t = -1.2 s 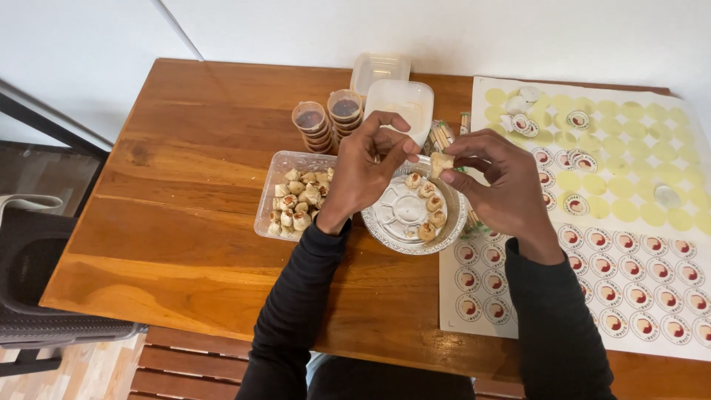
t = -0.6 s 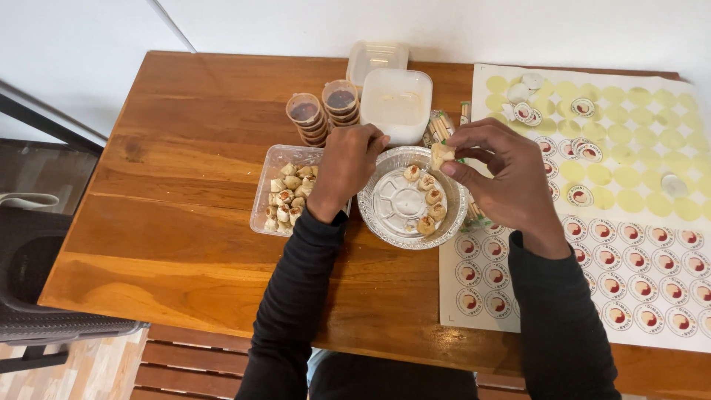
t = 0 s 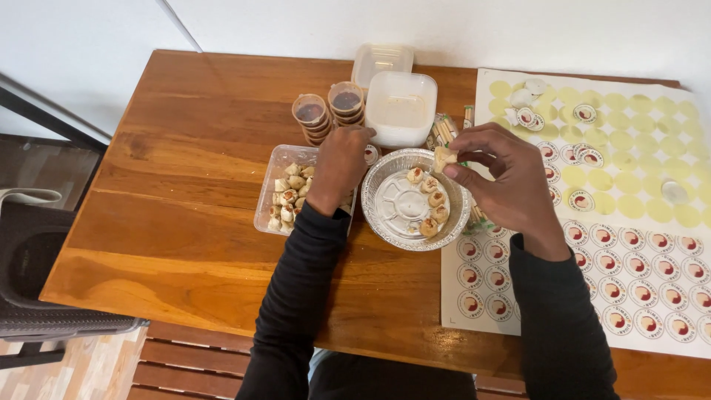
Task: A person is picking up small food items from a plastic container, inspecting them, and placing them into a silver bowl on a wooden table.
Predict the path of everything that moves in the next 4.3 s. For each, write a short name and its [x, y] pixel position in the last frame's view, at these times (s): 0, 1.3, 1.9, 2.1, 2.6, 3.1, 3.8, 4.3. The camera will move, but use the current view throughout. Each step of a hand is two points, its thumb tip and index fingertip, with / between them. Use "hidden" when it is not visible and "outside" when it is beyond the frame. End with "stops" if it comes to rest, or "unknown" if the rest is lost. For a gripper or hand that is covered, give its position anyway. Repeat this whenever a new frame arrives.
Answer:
left hand: [362, 145]/[373, 138] [442, 167]/[445, 148] [443, 184]/[445, 148] [438, 166]/[444, 137] [442, 166]/[441, 142] [440, 160]/[444, 145] [438, 150]/[448, 144] [436, 145]/[462, 136]
right hand: [447, 169]/[450, 147] [440, 174]/[450, 157] [448, 169]/[448, 150] [453, 167]/[455, 150] [445, 172]/[453, 157] [442, 170]/[446, 163] [440, 173]/[452, 159] [445, 170]/[457, 155]

